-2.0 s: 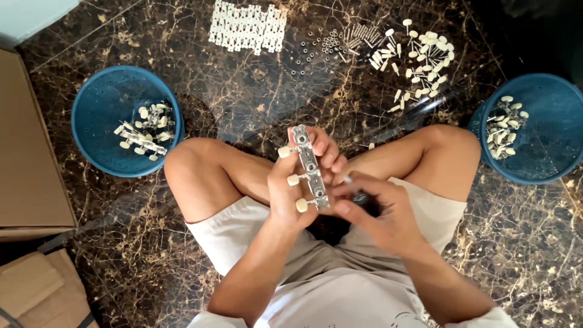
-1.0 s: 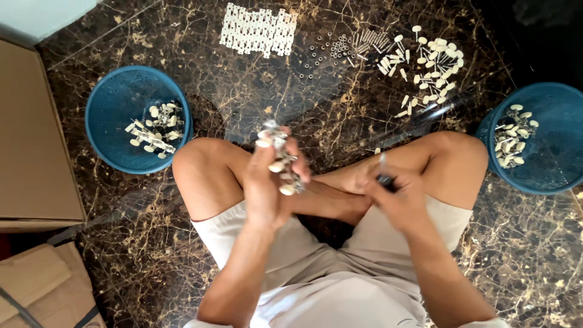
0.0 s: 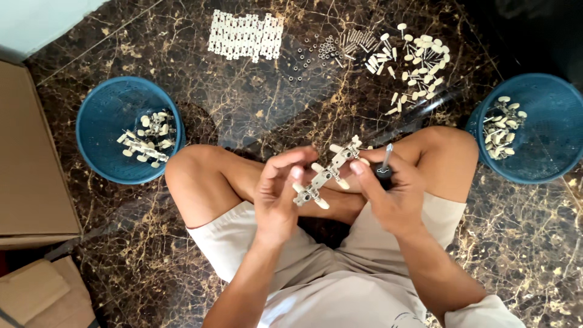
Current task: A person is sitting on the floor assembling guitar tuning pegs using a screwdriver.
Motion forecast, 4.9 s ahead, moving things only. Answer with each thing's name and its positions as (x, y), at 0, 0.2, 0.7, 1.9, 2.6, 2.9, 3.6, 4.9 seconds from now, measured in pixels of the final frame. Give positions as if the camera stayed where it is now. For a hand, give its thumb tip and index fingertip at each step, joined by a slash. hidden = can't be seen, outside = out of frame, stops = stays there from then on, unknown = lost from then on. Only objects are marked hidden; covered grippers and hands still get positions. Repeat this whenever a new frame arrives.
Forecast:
assembled three-peg guitar tuner: (328, 173) (338, 166) (346, 168) (325, 176) (325, 175) (323, 175) (342, 177) (316, 156)
black-handled screwdriver: (384, 168) (394, 165) (398, 159) (386, 166) (373, 207) (370, 205) (416, 137) (375, 174)
left hand: (297, 170)/(301, 155) (291, 184)/(310, 176) (322, 199)/(320, 177) (286, 177)/(274, 160) (316, 151)/(312, 130) (314, 154)/(313, 134) (304, 198)/(296, 177) (303, 149)/(306, 133)
right hand: (356, 165)/(357, 152) (354, 159)/(360, 145) (368, 160)/(371, 142) (352, 177)/(350, 150) (334, 207)/(339, 200) (332, 204)/(334, 200) (376, 153)/(365, 137) (337, 176)/(334, 164)

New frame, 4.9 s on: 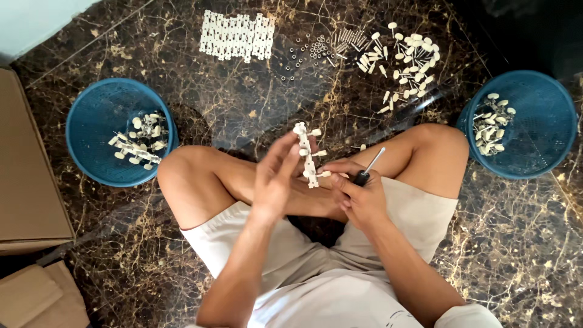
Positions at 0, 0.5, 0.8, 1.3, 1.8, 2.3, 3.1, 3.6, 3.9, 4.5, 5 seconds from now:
assembled three-peg guitar tuner: (308, 156) (160, 133) (120, 144) (128, 146) (135, 148) stops
black-handled screwdriver: (366, 172) (413, 143) (406, 128) (403, 119) (401, 117) (398, 115) (396, 115) (395, 116) (394, 115) (391, 115) (384, 115)
metal tuner base plate: (269, 38) (269, 38) (269, 38) (269, 38) (269, 38) (269, 38) (269, 38) (269, 38) (269, 38) (269, 38) (280, 34)
left hand: (294, 148)/(298, 133) (164, 137)/(157, 123) (119, 147)/(103, 135) (118, 125)/(111, 124) (214, 93)/(210, 61) (222, 89)/(219, 64) (242, 87)/(244, 60) (249, 85)/(254, 59) (254, 83)/(258, 59) (262, 69)/(258, 59) (267, 59)/(263, 58)
right hand: (329, 175)/(326, 163) (382, 141)/(379, 132) (385, 126)/(378, 118) (384, 119)/(376, 110) (384, 118)/(375, 111) (380, 118)/(371, 113) (378, 117)/(370, 112) (377, 117)/(369, 112) (376, 117)/(368, 112) (373, 115)/(364, 112) (365, 115)/(356, 112)

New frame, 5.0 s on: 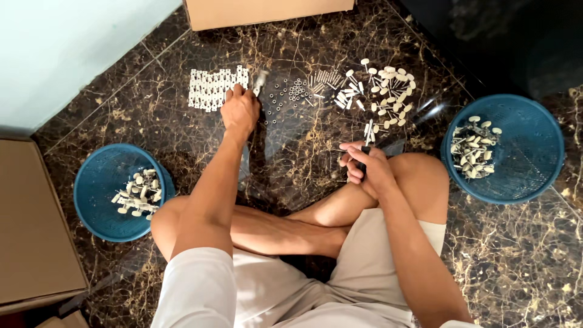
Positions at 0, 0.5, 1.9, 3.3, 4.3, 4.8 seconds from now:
black-handled screwdriver: (366, 148) (351, 152) (332, 150) stops
metal tuner base plate: (260, 84) (246, 116) (257, 162) (271, 159) (282, 159) (283, 159)
tuning key with cream knob: hidden hidden hidden (390, 99) (288, 157) (292, 160)
left hand: (255, 102)/(251, 101) (222, 114)/(229, 116) (256, 154)/(265, 144) (271, 158)/(277, 147) (284, 158)/(289, 154) (284, 159)/(289, 156)
right hand: (348, 150)/(340, 147) (350, 146)/(344, 139) (377, 106)/(376, 102) (388, 104)/(387, 99) (289, 155)/(284, 150) (295, 159)/(288, 153)

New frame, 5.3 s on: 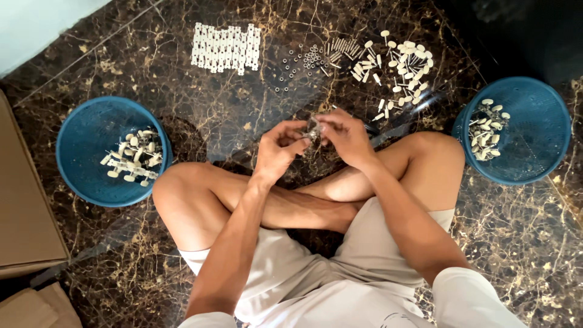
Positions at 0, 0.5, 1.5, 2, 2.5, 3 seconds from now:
metal tuner base plate: (311, 133) (304, 140) (336, 180) (329, 202) (329, 207) (326, 207)
tuning key with cream knob: (318, 130) (321, 137) (346, 179) (349, 211) (341, 208) (336, 203)
left hand: (307, 141)/(305, 124) (306, 145)/(297, 126) (335, 213)/(331, 161) (328, 237)/(322, 189) (327, 243)/(320, 193) (327, 240)/(320, 195)
right hand: (324, 125)/(316, 117) (325, 133)/(317, 126) (350, 176)/(352, 176) (352, 207)/(357, 195) (346, 208)/(354, 200) (347, 199)/(347, 187)

